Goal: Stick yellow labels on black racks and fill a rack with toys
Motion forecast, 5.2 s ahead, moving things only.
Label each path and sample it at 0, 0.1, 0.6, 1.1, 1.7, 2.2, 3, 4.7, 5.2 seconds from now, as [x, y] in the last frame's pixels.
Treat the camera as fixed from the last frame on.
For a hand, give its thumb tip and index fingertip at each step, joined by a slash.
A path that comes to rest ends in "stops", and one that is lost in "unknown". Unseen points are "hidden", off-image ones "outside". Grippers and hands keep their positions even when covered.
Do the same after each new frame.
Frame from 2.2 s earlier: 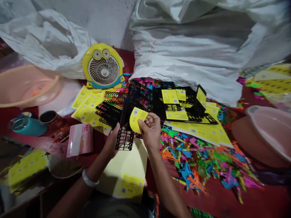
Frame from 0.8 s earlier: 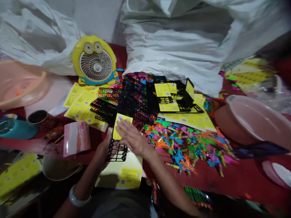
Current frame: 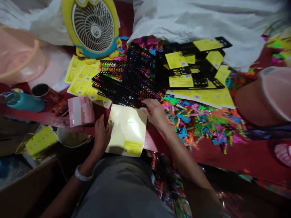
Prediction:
pale glossy backing sheet: [127, 130] [126, 131] [129, 113] [123, 107] [123, 102] [118, 101] [118, 99] hidden hidden
yellow label: [133, 148] [133, 148] [137, 134] [122, 129] [113, 123] [111, 124] [111, 124] [143, 113] [142, 116]
left hand: [113, 124]/[105, 115] [114, 128]/[106, 119] [115, 133]/[113, 126] [114, 120]/[115, 125] [107, 118]/[111, 123] [109, 117]/[112, 127] [111, 115]/[115, 125] unknown
right hand: [140, 107]/[141, 101] [131, 115]/[134, 110] [144, 92]/[148, 96] [122, 119]/[118, 116] [111, 119]/[107, 120] [113, 120]/[111, 123] [113, 119]/[111, 123] [145, 105]/[152, 104] [146, 106]/[151, 106]

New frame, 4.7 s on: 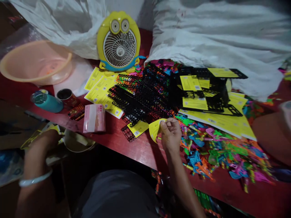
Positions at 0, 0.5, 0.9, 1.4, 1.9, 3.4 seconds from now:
yellow label: [156, 129] [154, 131] [161, 126] [139, 133] [132, 141] [127, 141]
black plastic rack: [127, 105] [130, 105] [128, 106] [132, 138] [125, 144] [125, 149]
right hand: [161, 122]/[166, 122] [161, 123]/[165, 123] [164, 122]/[167, 121] [141, 129]/[147, 123] [131, 136]/[137, 128] [123, 132]/[124, 121]

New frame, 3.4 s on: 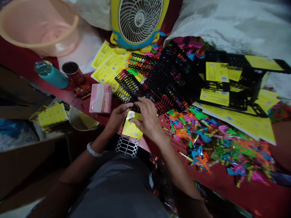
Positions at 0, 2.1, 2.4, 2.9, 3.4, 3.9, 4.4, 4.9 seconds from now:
yellow label: [133, 125] [256, 68] [256, 68] [256, 68] [256, 68] [256, 68] [256, 68] hidden
black plastic rack: [130, 133] [252, 68] [252, 68] [252, 68] [252, 68] [252, 68] [252, 68] hidden
black plastic rack: hidden [132, 111] [139, 126] [137, 128] [142, 128] [147, 125] [151, 126] [148, 126]
sheet of yellow labels: hidden [245, 119] [245, 119] [245, 119] [241, 115] outside hidden [257, 82]
sheet of yellow labels: hidden hidden hidden hidden hidden outside outside [239, 80]
left hand: [133, 110]/[134, 105] [132, 108]/[127, 103] [140, 119]/[134, 114] [131, 118]/[125, 114] [138, 118]/[132, 114] [142, 119]/[136, 113] [144, 121]/[139, 115] [143, 119]/[137, 116]
right hand: [130, 116]/[133, 105] [142, 126]/[143, 126] [186, 115]/[185, 111] [161, 117]/[156, 109] [221, 118]/[220, 109] outside outside [225, 107]/[220, 102]

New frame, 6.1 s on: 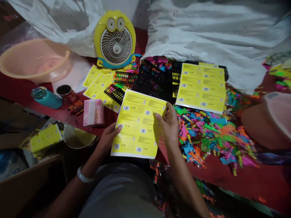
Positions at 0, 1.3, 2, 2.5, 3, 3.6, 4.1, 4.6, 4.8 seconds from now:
sheet of yellow labels: [139, 124] [143, 131] [141, 131] [142, 132] [141, 133] [138, 132] [107, 82] [107, 94] [107, 98]
yellow label: hidden hidden hidden hidden hidden [143, 129] [157, 122] [137, 126] [136, 125]
left hand: [124, 126]/[125, 124] [127, 124]/[128, 118] [130, 119]/[128, 123] [131, 123]/[130, 122] [130, 124]/[131, 124] [125, 113]/[124, 113] [81, 87]/[82, 84] unknown
right hand: [155, 113]/[165, 102] [159, 129]/[162, 123] [146, 124]/[144, 119] [131, 132]/[125, 130] [131, 131]/[127, 129] [142, 138]/[137, 139] [157, 122]/[163, 118] [135, 127]/[145, 122] [135, 126]/[144, 121]

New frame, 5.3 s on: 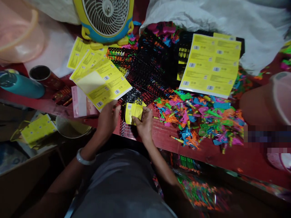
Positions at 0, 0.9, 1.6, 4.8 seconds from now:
black plastic rack: [130, 119] [132, 118] [137, 119] [217, 47]
sheet of yellow labels: [102, 84] [102, 84] [102, 84] [116, 99]
yellow label: [134, 113] [133, 115] [139, 112] [213, 46]
left hand: [118, 106]/[119, 103] [129, 117]/[128, 114] [136, 125]/[135, 106] [104, 108]/[104, 114]
right hand: [132, 116]/[142, 109] [137, 109]/[143, 107] [141, 126]/[140, 115] [108, 113]/[103, 114]

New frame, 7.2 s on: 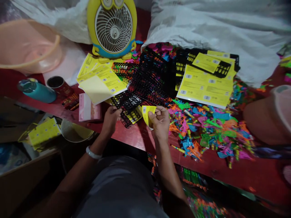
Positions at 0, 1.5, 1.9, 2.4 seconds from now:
yellow label: [148, 115] [133, 114] stops
black plastic rack: [127, 109] [131, 116] stops
left hand: [123, 109]/[121, 109] [126, 123]/[126, 116] stops
right hand: [148, 112]/[156, 108] [132, 113]/[143, 107] stops

